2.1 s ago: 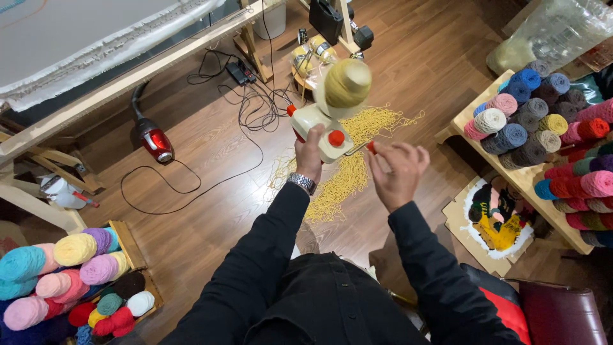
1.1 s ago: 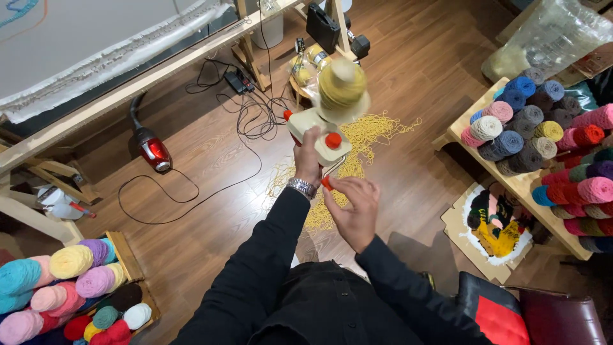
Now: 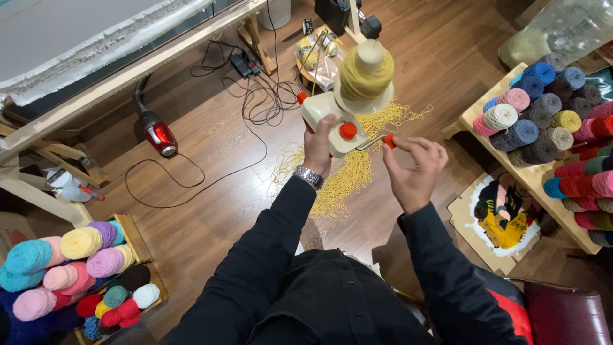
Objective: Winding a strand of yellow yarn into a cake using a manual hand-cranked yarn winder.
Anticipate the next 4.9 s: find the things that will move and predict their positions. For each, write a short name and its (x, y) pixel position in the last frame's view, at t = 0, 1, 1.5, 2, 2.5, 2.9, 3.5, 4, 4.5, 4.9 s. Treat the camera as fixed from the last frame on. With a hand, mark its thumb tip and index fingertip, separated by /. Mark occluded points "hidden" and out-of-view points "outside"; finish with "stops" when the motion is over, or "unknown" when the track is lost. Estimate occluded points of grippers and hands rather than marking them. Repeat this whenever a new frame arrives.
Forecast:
left hand: (338, 114)/(331, 109) (339, 119)/(328, 114) (341, 119)/(332, 115) (344, 122)/(332, 116) (343, 121)/(333, 114) (341, 120)/(330, 116) (343, 129)/(332, 122) (343, 131)/(331, 126) (347, 126)/(336, 121) (339, 121)/(329, 118)
right hand: (386, 147)/(393, 143) (330, 181)/(337, 178) (374, 153)/(381, 151) (378, 154)/(386, 153) (354, 170)/(361, 167) (346, 171)/(354, 170) (377, 163)/(385, 162) (371, 164)/(377, 164) (334, 184)/(341, 181) (376, 153)/(384, 152)

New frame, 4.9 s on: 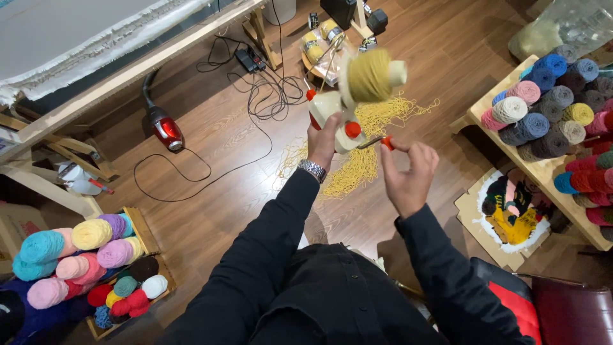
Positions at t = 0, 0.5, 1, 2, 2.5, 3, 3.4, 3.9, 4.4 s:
cream hand-cranked yarn winder with yellow yarn: (342, 109) (352, 112) (356, 110) (345, 113) (345, 114) (345, 107) (355, 117) (356, 127) (350, 154)
left hand: (345, 116)/(335, 113) (358, 119)/(344, 110) (365, 118)/(350, 108) (349, 118)/(337, 113) (348, 119)/(335, 112) (351, 112)/(337, 108) (362, 125)/(346, 118) (364, 134)/(345, 124) (351, 162)/(332, 114)
right hand: (383, 148)/(391, 147) (383, 152)/(390, 150) (344, 176)/(352, 174) (386, 147)/(394, 147) (338, 180)/(345, 176) (341, 177)/(347, 174) (370, 170)/(376, 169) (359, 179)/(366, 168) (408, 138)/(396, 132)

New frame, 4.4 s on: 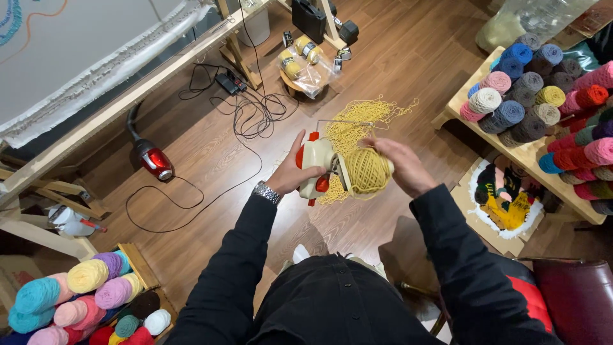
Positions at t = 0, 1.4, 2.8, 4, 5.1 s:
cream hand-cranked yarn winder with yellow yarn: (326, 166) (281, 151) (282, 169) (291, 164) (288, 169)
left hand: (326, 174)/(305, 130) (284, 160)/(268, 138) (278, 170)/(279, 152) (291, 174)/(292, 154) (279, 159)/(283, 160)
right hand: (377, 145)/(366, 140) (348, 166)/(344, 168) (353, 169)/(346, 166) (352, 160)/(342, 155) (349, 150)/(325, 117)

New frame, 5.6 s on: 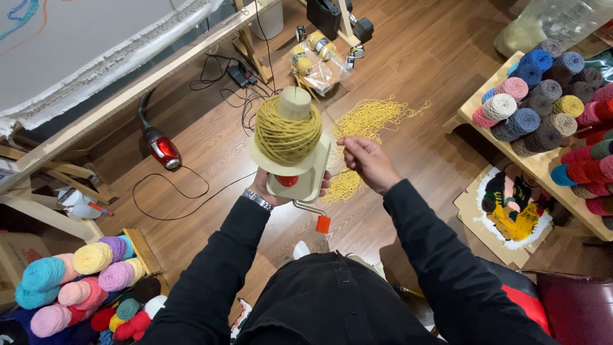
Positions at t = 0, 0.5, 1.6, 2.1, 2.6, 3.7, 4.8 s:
cream hand-cranked yarn winder with yellow yarn: (293, 158) (306, 148) (322, 115) (316, 110) (324, 105) (370, 113) (418, 78)
left hand: (288, 163)/(324, 158) (286, 145)/(323, 133) (315, 119)/(314, 108) (312, 113)/(310, 111) (321, 111)/(311, 107) (371, 120)/(357, 112) (423, 80)/(398, 78)
right hand: (349, 142)/(340, 142) (327, 193)/(322, 192) (367, 148)/(380, 134) (349, 162)/(348, 160) (339, 168)/(338, 165) (421, 150)/(424, 146) (422, 145)/(429, 141)

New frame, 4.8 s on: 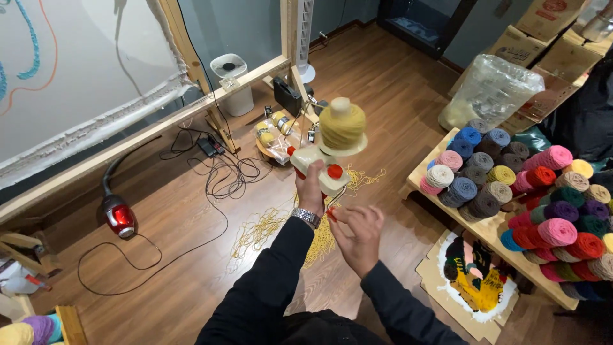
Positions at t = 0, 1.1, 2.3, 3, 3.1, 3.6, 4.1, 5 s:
right hand: (331, 220)/(333, 217) (365, 192)/(370, 188) (357, 193)/(364, 189) (361, 187)/(366, 183) (362, 185)/(369, 182) (349, 194)/(353, 190) (319, 219)/(326, 214) (355, 194)/(364, 193)

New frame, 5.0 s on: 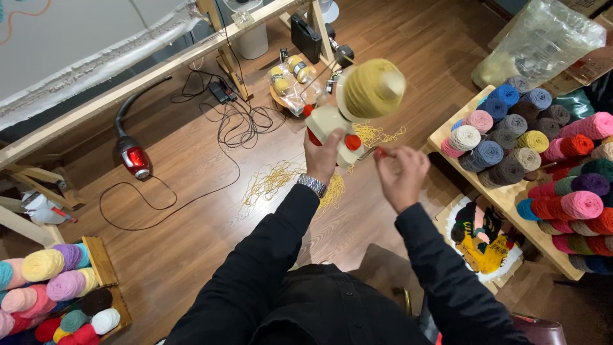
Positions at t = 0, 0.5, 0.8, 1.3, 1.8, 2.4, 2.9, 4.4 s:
cream hand-cranked yarn winder with yellow yarn: (339, 122) (339, 121) (328, 125) (335, 131) (339, 129) (337, 128) (329, 130) (332, 131)
left hand: (348, 129)/(331, 118) (346, 127)/(328, 118) (333, 131)/(318, 122) (342, 138)/(324, 126) (345, 136)/(327, 126) (344, 135)/(326, 125) (335, 136)/(318, 125) (339, 136)/(322, 126)
right hand: (375, 156)/(385, 156) (346, 180)/(354, 174) (376, 156)/(384, 152) (369, 167)/(374, 164) (341, 188)/(348, 187) (338, 195)/(345, 190) (347, 185)/(358, 184) (330, 196)/(338, 192)

